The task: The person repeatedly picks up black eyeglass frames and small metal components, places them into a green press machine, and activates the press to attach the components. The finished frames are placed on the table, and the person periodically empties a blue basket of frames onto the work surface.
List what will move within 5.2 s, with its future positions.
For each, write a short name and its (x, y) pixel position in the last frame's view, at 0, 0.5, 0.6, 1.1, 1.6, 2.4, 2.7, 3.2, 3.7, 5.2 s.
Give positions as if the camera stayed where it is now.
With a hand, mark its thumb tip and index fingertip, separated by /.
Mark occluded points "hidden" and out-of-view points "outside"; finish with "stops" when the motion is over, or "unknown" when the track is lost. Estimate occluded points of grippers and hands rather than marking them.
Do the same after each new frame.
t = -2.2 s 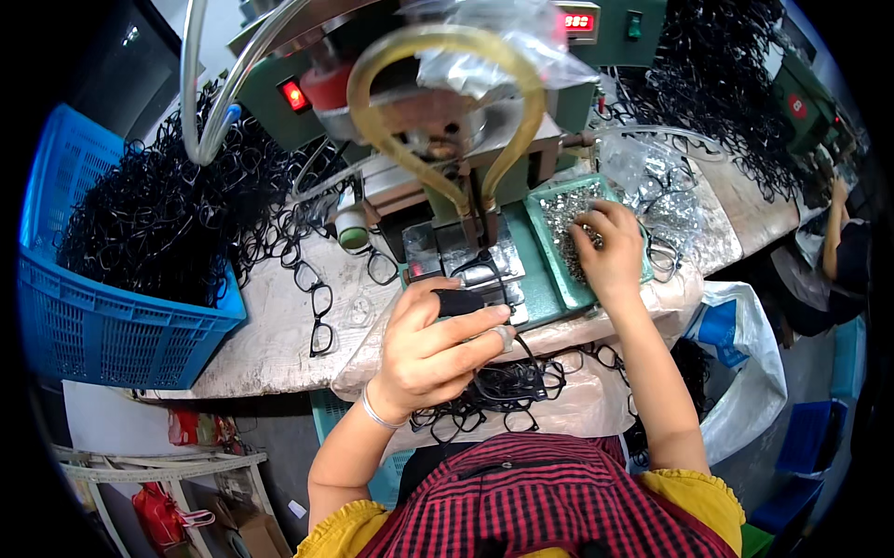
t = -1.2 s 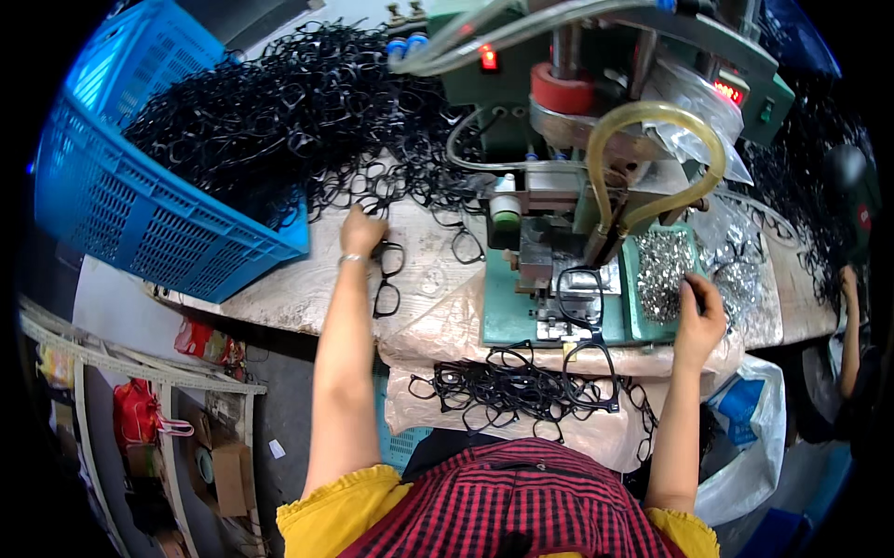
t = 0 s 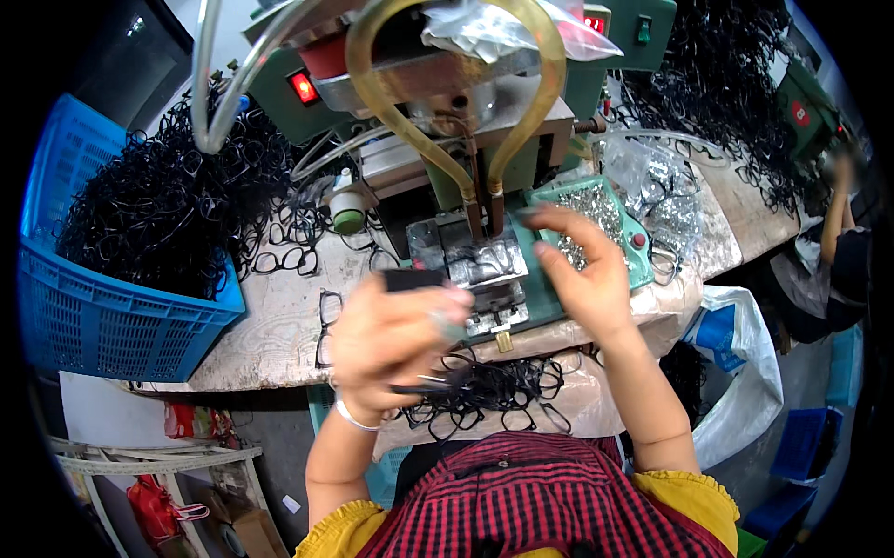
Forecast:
black eyeglass frame: (436, 365) (492, 325) (498, 326) (498, 326) (498, 326) hidden hidden hidden hidden hidden
black eyeglass frame: (327, 328) (327, 328) (327, 328) (327, 328) (327, 328) (408, 358) (482, 320) (493, 331) (493, 331) hidden
black eyeglass frame: hidden hidden hidden (300, 247) (325, 285) (329, 283) (329, 283) (329, 283) (381, 314) (497, 354)
left hand: (441, 332)/(450, 319) (480, 350)/(490, 333) (410, 331)/(398, 309) (287, 245)/(283, 244) (298, 265)/(295, 265) (437, 329)/(432, 317) (478, 343)/(480, 334) (350, 299)/(336, 288) (378, 333)/(370, 313) (490, 371)/(490, 362)
right hand: (541, 251)/(540, 223) (563, 235)/(571, 219) (585, 232)/(591, 220) (608, 219)/(608, 210) (632, 276)/(630, 265) (520, 273)/(515, 220) (574, 243)/(581, 227) (606, 231)/(604, 225) (584, 235)/(587, 221) (610, 273)/(619, 261)

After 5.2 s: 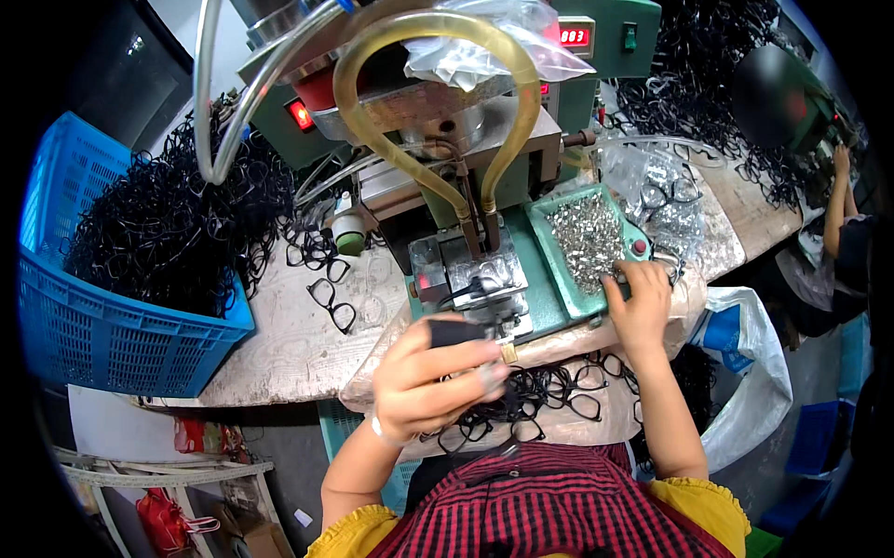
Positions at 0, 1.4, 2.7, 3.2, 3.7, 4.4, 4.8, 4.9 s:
black eyeglass frame: (496, 365) (465, 337) hidden hidden hidden hidden hidden hidden
clear eyeglass frame: (369, 300) hidden (499, 360) (496, 342) (488, 399) stops
black eyeglass frame: (332, 304) (332, 304) (332, 304) (332, 304) (332, 304) (372, 316) (304, 315) (310, 251)
left hand: (492, 382)/(490, 373) (298, 245)/(307, 242) (487, 360)/(498, 350) (485, 361)/(466, 329) (312, 310)/(304, 311) (351, 295)/(352, 299) (314, 307)/(315, 287) (315, 280)/(311, 262)
right hand: (610, 281)/(619, 268) (580, 245)/(577, 234) (571, 258)/(569, 232) (553, 228)/(555, 218) (583, 224)/(582, 214) (516, 251)/(522, 210) (494, 261)/(511, 210) (491, 270)/(506, 212)

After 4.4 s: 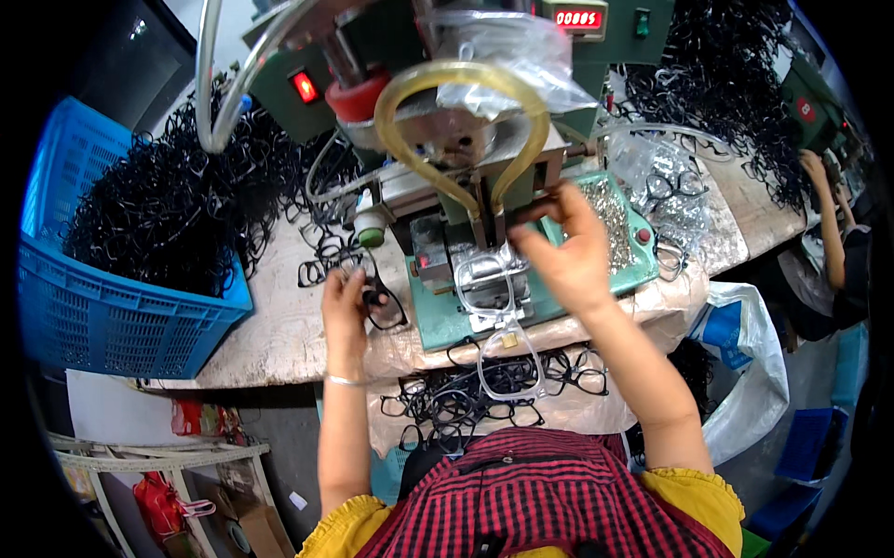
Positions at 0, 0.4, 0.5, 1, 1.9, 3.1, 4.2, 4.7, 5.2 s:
black eyeglass frame: (374, 296) (305, 292) (314, 224) (509, 324) (519, 323) hidden hidden hidden hidden
black eyeglass frame: (327, 269) (327, 269) (327, 269) (327, 269) (348, 297) (313, 227) (500, 324) stops
left hand: (354, 274)/(354, 277) (316, 283)/(318, 263) (318, 255)/(315, 236) (506, 339)/(506, 333) (340, 291)/(337, 291) (313, 246)/(314, 226) (398, 360)/(389, 343) (334, 263)/(328, 258) (343, 268)/(348, 278)
right hand: (525, 235)/(533, 194) (503, 244)/(521, 193) (500, 252)/(517, 194) (592, 242)/(596, 233) (625, 243)/(623, 233) (502, 237)/(522, 175) (601, 244)/(604, 240) (610, 242)/(612, 235) (543, 237)/(546, 213)

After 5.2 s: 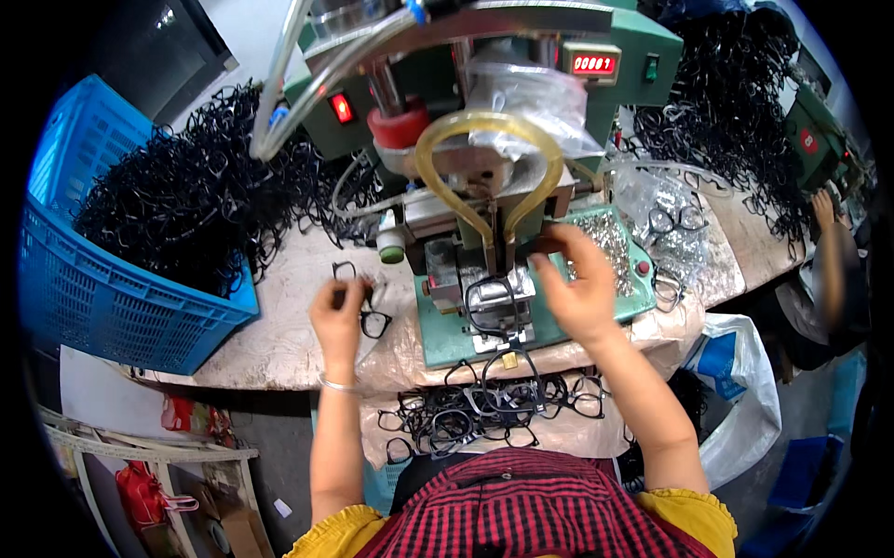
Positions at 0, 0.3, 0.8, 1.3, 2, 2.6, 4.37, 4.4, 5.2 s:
black eyeglass frame: (349, 286) (351, 310) (499, 326) (506, 343) (500, 345) (500, 345) hidden hidden hidden
black eyeglass frame: (366, 321) (366, 321) (366, 321) (366, 321) (306, 273) (366, 286) (502, 345) stops
black eyeglass frame: hidden hidden hidden hidden hidden hidden (376, 225) (381, 223) (330, 292)
left hand: (351, 285)/(355, 295) (311, 312)/(335, 326) (540, 393)/(498, 387) (497, 386)/(468, 373) (313, 258)/(313, 269) (348, 280)/(353, 276) (371, 259)/(373, 243) (373, 244)/(373, 227) (333, 296)/(339, 289)
right hand: (543, 265)/(547, 243) (514, 265)/(530, 227) (549, 274)/(547, 243) (564, 263)/(565, 254) (589, 255)/(589, 244) (522, 262)/(539, 228) (584, 239)/(582, 229) (580, 237)/(579, 227) (516, 268)/(531, 232)

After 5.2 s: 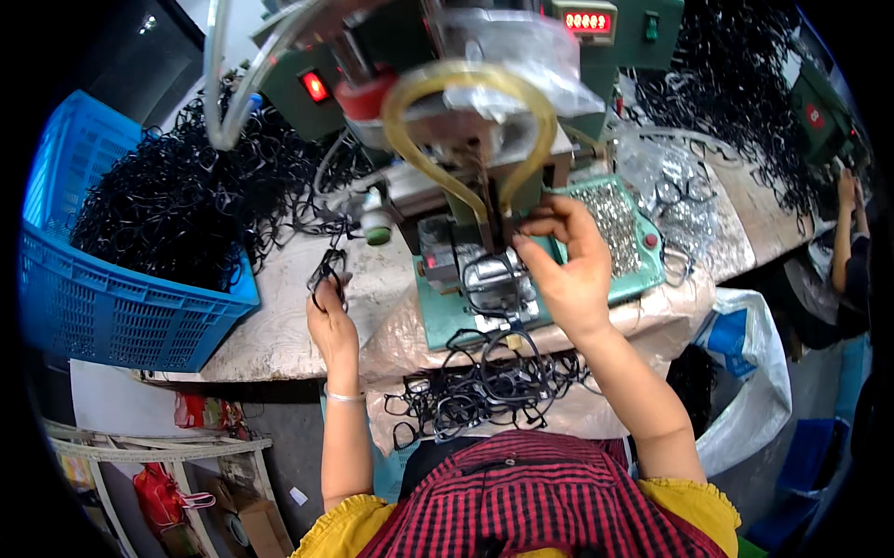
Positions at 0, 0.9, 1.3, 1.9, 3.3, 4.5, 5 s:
black eyeglass frame: (330, 275) (499, 326) (518, 326) (518, 326) hidden hidden hidden
black eyeglass frame: hidden (325, 266) (325, 266) (342, 263) (513, 326) (505, 328) (505, 328)
left hand: (332, 279)/(338, 271) (544, 338)/(522, 316) (304, 341)/(289, 330) (350, 277)/(343, 277) (510, 341)/(516, 330) (325, 247)/(331, 241) (324, 286)/(325, 273)
right hand: (520, 243)/(536, 204) (582, 244)/(585, 238) (647, 231)/(641, 221) (657, 267)/(656, 256) (599, 249)/(602, 240) (624, 273)/(623, 262) (518, 242)/(534, 205)

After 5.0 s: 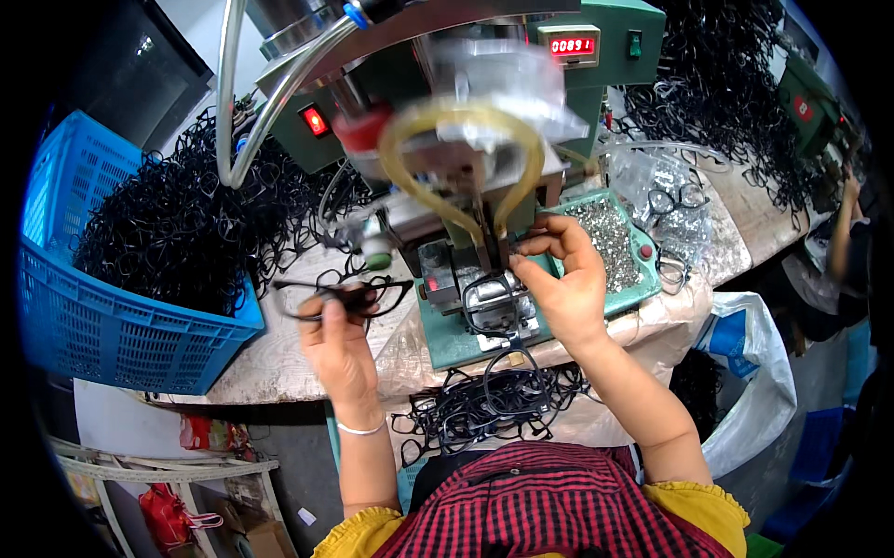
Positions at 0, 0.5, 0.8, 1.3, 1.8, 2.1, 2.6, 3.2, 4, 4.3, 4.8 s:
black eyeglass frame: (344, 297) (344, 300) (509, 336) (505, 342) (505, 342) (505, 342) (505, 342) hidden hidden hidden hidden
black eyeglass frame: (358, 308) (358, 308) (358, 308) (358, 308) (369, 299) (344, 293) (371, 318) (504, 330) (506, 341) stops
black eyeglass frame: (348, 345) (348, 345) (348, 345) (348, 345) (348, 345) (348, 345) (348, 345) (348, 345) (358, 327) (362, 342) (362, 342)
black eyeglass frame: hidden hidden (343, 271) (343, 271) (343, 271) (343, 271) (343, 271) (343, 271) (343, 271) (343, 271) (342, 240)
left hand: (330, 310)/(330, 297) (388, 311)/(386, 299) (503, 358)/(514, 349) (342, 384)/(329, 359) (362, 326)/(354, 320) (324, 305)/(331, 310) (385, 311)/(374, 332) (556, 374)/(537, 376) (347, 354)/(361, 343) (324, 285)/(324, 280) (348, 252)/(350, 262)
right hand: (514, 260)/(528, 224) (516, 295)/(520, 230) (592, 259)/(593, 242) (644, 243)/(639, 233) (613, 253)/(613, 243) (627, 288)/(626, 278) (516, 259)/(529, 221) (585, 256)/(588, 237) (597, 226)/(589, 219) (626, 263)/(626, 254) (569, 274)/(569, 252)

